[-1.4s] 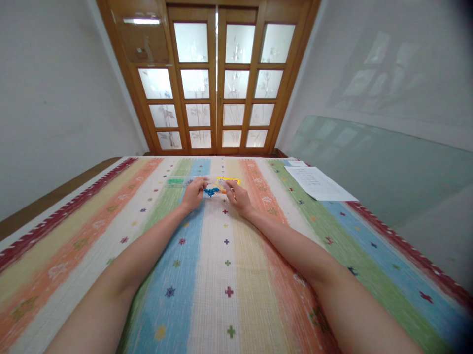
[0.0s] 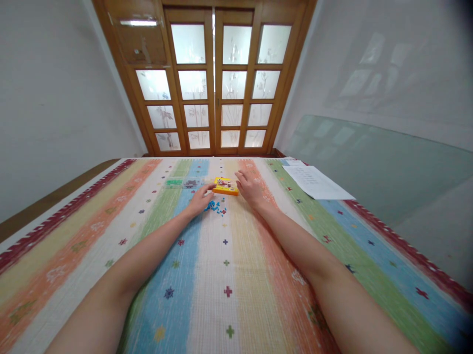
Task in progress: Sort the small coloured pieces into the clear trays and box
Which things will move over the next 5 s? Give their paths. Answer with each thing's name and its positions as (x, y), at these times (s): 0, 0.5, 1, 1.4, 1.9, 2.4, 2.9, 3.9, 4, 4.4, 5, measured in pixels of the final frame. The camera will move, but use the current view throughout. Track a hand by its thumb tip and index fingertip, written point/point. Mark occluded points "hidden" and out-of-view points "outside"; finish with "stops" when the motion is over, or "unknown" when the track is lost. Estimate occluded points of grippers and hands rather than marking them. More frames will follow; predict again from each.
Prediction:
clear pinkish plastic box: (236, 180) (247, 183) (249, 184) stops
yellow box with picture lid: (225, 186) (225, 186) (225, 186) (225, 186) (221, 184) (219, 181) (213, 185) (214, 182) (214, 181) (213, 177) (211, 181)
left hand: (213, 194)/(217, 186) (227, 214)/(229, 200) (225, 209)/(229, 207) (226, 211)/(227, 211) (220, 207)/(225, 206) (210, 190)/(210, 190) (206, 185)/(204, 182) (195, 187)/(199, 180) (195, 186)/(199, 180) (201, 183)/(202, 176) (203, 179)/(212, 181)
right hand: (240, 182)/(234, 174) (248, 185)/(245, 179) (241, 189)/(241, 181) (241, 187)/(240, 180) (223, 192)/(224, 182) (220, 191)/(222, 178) (217, 185)/(216, 175) (226, 183)/(223, 188) (226, 183)/(224, 187) (227, 174)/(220, 173) (215, 191)/(211, 176)

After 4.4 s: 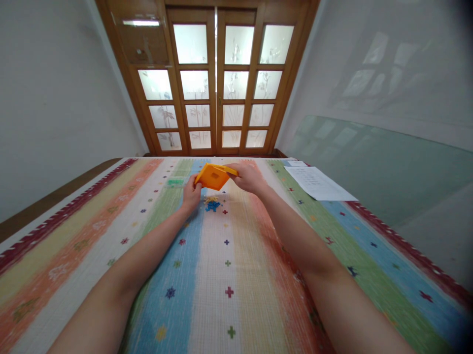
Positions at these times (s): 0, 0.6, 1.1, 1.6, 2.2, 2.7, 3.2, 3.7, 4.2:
yellow box with picture lid: (215, 177) (213, 181) (224, 181) (224, 183) (228, 182) stops
left hand: (202, 183)/(203, 176) (205, 179)/(213, 181) (219, 201)/(219, 191) (224, 211)/(228, 203) (220, 207)/(222, 209) (205, 190)/(207, 191) (213, 190)/(210, 185) (213, 193)/(212, 183) (204, 196)/(211, 184)
right hand: (229, 174)/(222, 173) (216, 191)/(213, 176) (229, 186)/(224, 177) (229, 190)/(225, 180) (219, 184)/(218, 179) (209, 183)/(208, 175) (215, 191)/(212, 186) (221, 183)/(217, 179) (221, 188)/(216, 183)

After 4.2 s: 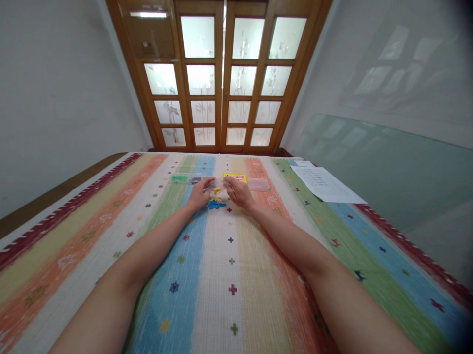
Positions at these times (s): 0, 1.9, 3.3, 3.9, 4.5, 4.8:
small clear plastic box: (217, 184) (218, 185) (210, 188) (208, 180) hidden hidden
right hand: (227, 186)/(221, 180) (221, 190)/(220, 179) (218, 191)/(214, 186) (214, 181)/(214, 179) (197, 185)/(196, 174) (207, 184)/(206, 176)

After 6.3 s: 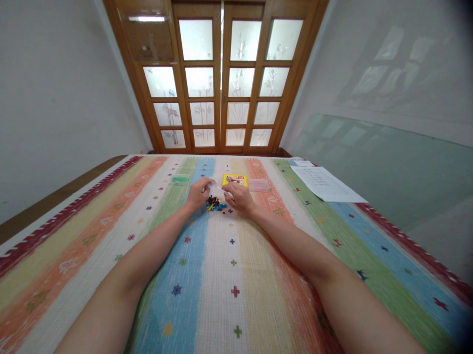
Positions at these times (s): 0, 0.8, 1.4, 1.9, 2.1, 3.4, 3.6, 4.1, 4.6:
small clear plastic box: (217, 187) (216, 185) (206, 179) (209, 177) (201, 176) stops
small clear plastic box: (180, 180) (180, 180) (180, 180) (180, 180) (176, 177) (189, 172) (207, 179) (212, 187) (214, 183)
bunch of small green pieces: (180, 180) (180, 180) (180, 180) (180, 180) (181, 179) (187, 173) (205, 181) (209, 189) (214, 185)
left hand: (207, 189)/(215, 184) (210, 177)/(213, 173) (202, 179)/(194, 172) (200, 178)/(194, 175) (194, 177)/(189, 178) (189, 175)/(184, 170) (207, 182)/(202, 173) (218, 190)/(211, 179) (211, 191)/(208, 174)
right hand: (224, 194)/(221, 192) (221, 195)/(218, 180) (238, 182)/(238, 176) (241, 183)/(246, 180) (240, 185)/(245, 181) (233, 182)/(237, 176) (228, 181)/(227, 175) (220, 187)/(219, 187) (225, 177)/(224, 179)

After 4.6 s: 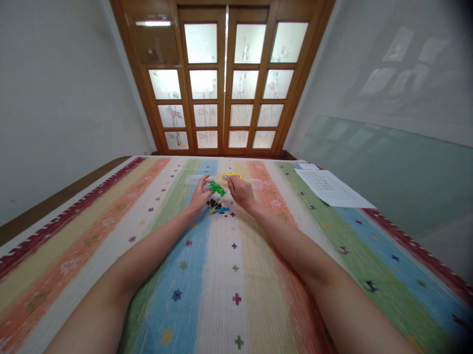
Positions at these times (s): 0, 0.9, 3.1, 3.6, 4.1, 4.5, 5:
small clear plastic box: (193, 181) (193, 181) (193, 181) (193, 181) (193, 181) (193, 181) (204, 179)
small clear plastic box: (217, 186) (212, 184) (191, 175) (193, 173) (192, 175) (198, 176) (197, 176)
bunch of small green pieces: (217, 188) (207, 205) stops
left hand: (213, 193)/(210, 176) (201, 191)/(205, 183) (188, 172)/(183, 169) (190, 175)/(186, 170) (195, 177)/(185, 172) (197, 182)/(191, 172) (194, 177)/(192, 171)
right hand: (228, 180)/(226, 181) (225, 190)/(221, 188) (247, 182)/(248, 180) (247, 182)/(247, 179) (238, 186)/(241, 179) stops

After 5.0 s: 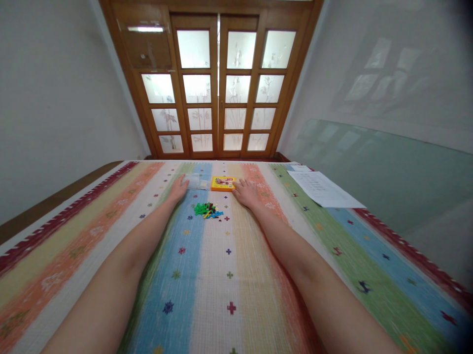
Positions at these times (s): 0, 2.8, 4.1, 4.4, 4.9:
yellow box with picture lid: (222, 184) (186, 180) stops
small clear plastic box: (204, 184) (167, 180) stops
small clear plastic box: (194, 184) (156, 179) stops
small clear plastic box: (190, 180) (150, 176) stops
left hand: (188, 181)/(186, 175) (158, 187)/(157, 182) (214, 202)/(213, 204) (200, 200)/(200, 201) (197, 198)/(196, 199)
right hand: (234, 190)/(234, 183) (222, 185)/(220, 182) (234, 200)/(230, 198) (223, 198)/(222, 191) (210, 190)/(211, 181)

